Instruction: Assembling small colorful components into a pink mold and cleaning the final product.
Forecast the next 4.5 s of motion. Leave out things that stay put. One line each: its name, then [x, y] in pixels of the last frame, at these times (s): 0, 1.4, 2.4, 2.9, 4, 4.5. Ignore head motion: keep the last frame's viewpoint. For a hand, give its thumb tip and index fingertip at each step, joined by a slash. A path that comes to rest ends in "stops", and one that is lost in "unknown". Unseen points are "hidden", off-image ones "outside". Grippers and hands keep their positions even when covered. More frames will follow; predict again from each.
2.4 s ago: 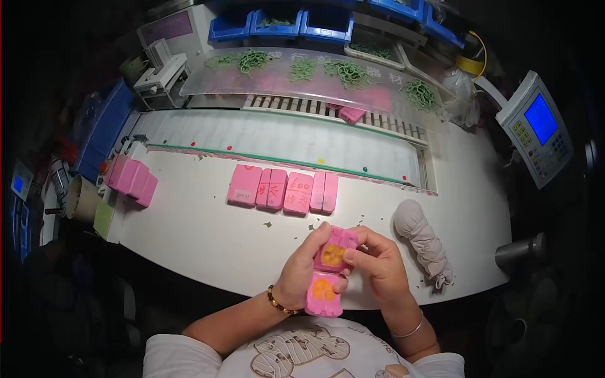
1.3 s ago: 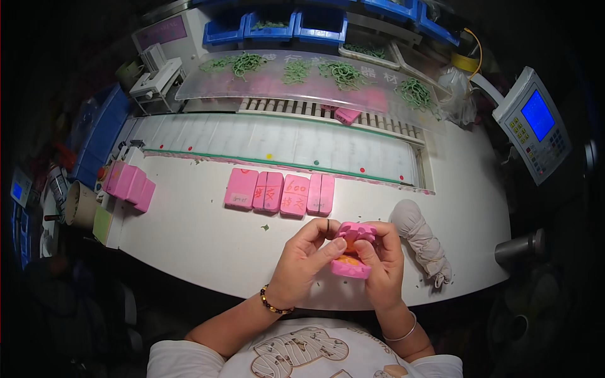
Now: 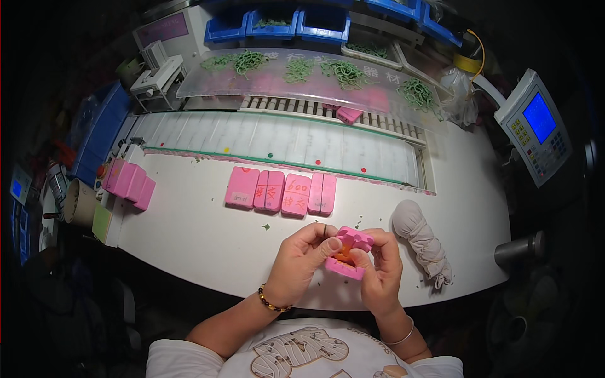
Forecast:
pink rubber mold with yellow cavity: [348, 252] [350, 265] [340, 271] stops
left hand: [335, 240]/[341, 236] [338, 254]/[340, 236] [332, 267]/[332, 243] [333, 265]/[329, 239] [335, 268]/[335, 249] [331, 264]/[331, 248]
right hand: [353, 250]/[361, 240] [348, 258]/[356, 246] [341, 270]/[349, 252] [340, 269]/[349, 254] [340, 274]/[349, 259] [337, 276]/[348, 260]

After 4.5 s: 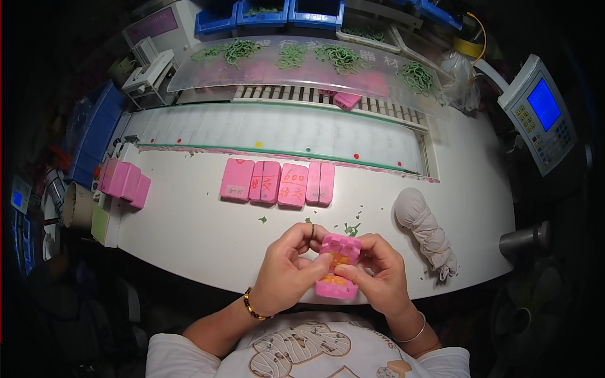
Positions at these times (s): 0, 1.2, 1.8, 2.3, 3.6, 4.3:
right hand: [337, 270]/[348, 253] [344, 260]/[345, 242] [338, 267]/[342, 250] [339, 264]/[343, 245] [348, 257]/[350, 243] [346, 260]/[350, 247]

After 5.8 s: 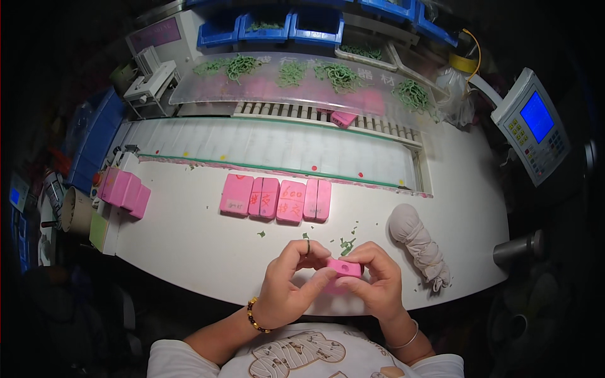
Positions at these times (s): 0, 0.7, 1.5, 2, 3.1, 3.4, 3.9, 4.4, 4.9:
pink rubber mold with yellow cavity: [345, 270] [334, 251] [347, 281] [347, 261] [240, 145] [227, 129] [220, 113] stops
pink rubber mold with yellow cavity: [318, 200] [318, 200] [318, 200] [318, 200] [318, 200] [318, 200] [340, 215] [367, 238] [363, 239]
left hand: [331, 275]/[323, 250] [328, 266]/[320, 255] [333, 281]/[343, 249] [323, 267]/[322, 246] [260, 159]/[249, 147] [240, 141]/[228, 132] [335, 226]/[335, 200] [335, 245]/[330, 225] [340, 253]/[335, 246]
right hand: [335, 283]/[344, 262] [335, 267]/[342, 238] [347, 275]/[347, 259] [358, 255]/[365, 234] [325, 223]/[337, 191] [322, 223]/[328, 185] [343, 240]/[356, 206] [353, 247]/[347, 208] [353, 252]/[357, 206]

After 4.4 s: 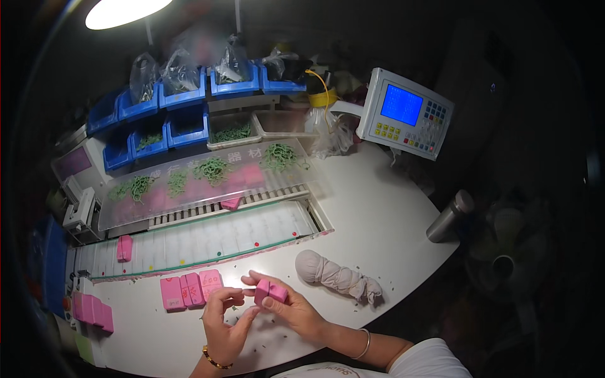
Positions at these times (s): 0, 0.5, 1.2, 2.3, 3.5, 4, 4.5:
pink rubber mold with yellow cavity: [270, 293] [264, 295] [274, 306] [247, 312] [239, 334] [237, 334] [231, 326]
left hand: [254, 307]/[241, 294] [262, 311]/[255, 307] [230, 305]/[244, 310] [248, 319]/[238, 306] [232, 307]/[233, 314] [227, 307]/[232, 305] [212, 299]/[224, 298]
right hand: [262, 304]/[248, 276] [261, 308]/[254, 272] [283, 294]/[259, 287] [260, 324]/[260, 299] [246, 331]/[236, 322] [247, 330]/[239, 322] [251, 326]/[244, 318]

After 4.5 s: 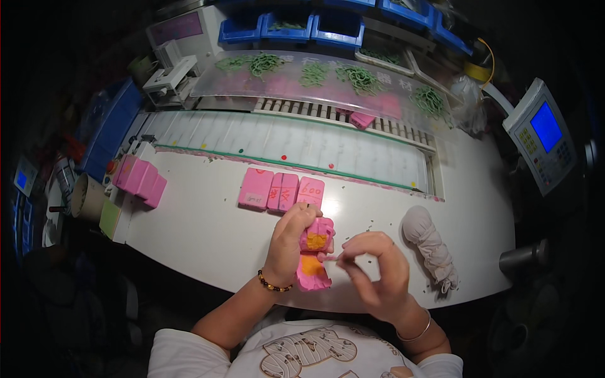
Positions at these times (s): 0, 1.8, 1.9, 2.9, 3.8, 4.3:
pink rubber mold with yellow cavity: [315, 253] [335, 271] [336, 273] [329, 280] [325, 284] [323, 284]
small yellow and pink mold insert: [329, 258] [352, 253] [352, 254] [348, 256] hidden hidden
small green wax piece: hidden [355, 231] [357, 233] [370, 225] [349, 236] [349, 238]
left hand: [308, 213]/[320, 218] [335, 227]/[336, 229] [338, 231]/[338, 232] [332, 235]/[331, 236] [342, 249]/[337, 250] [342, 250]/[338, 251]
right hand: [344, 263]/[348, 253] [379, 231]/[370, 232] [374, 232]/[367, 233] [376, 225]/[372, 231] [373, 222]/[362, 223] [361, 228]/[355, 230]

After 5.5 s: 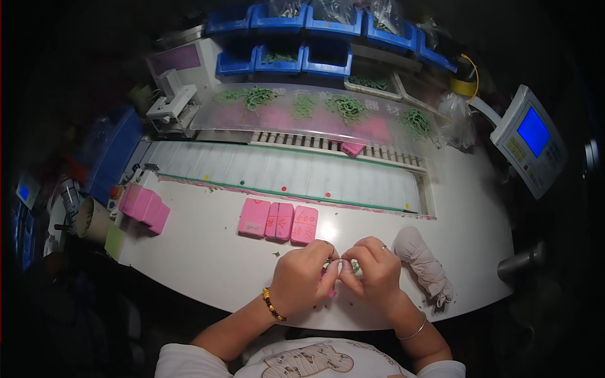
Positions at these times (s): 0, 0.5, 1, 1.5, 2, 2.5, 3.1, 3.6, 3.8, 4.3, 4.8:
pink rubber mold with yellow cavity: [328, 288] [290, 257] [81, 226] [210, 229] [350, 260] [308, 259] [333, 271] [317, 262] [304, 251] [290, 254] [282, 259]
white cloth powder pouch: [423, 266] [423, 266] [423, 266] [423, 266] [423, 266] [423, 266] [359, 274] [353, 264] [350, 279] [336, 288] [356, 290]
left hand: [334, 263]/[330, 259] [286, 228]/[283, 226] [75, 194]/[76, 203] [197, 175]/[219, 184] [342, 234]/[365, 246] [303, 218]/[335, 232] [319, 230]/[349, 242] [293, 221]/[327, 223] [276, 224]/[311, 213] [256, 238]/[289, 215] [246, 227]/[280, 228]
right hand: [346, 261]/[350, 260] [355, 236]/[356, 240] [371, 249]/[374, 249] [340, 268]/[333, 254] [351, 281]/[342, 266] [405, 268]/[408, 243] [374, 290]/[346, 269] [368, 283]/[340, 258] [361, 299]/[333, 278] [357, 301]/[325, 281] [371, 301]/[342, 282]

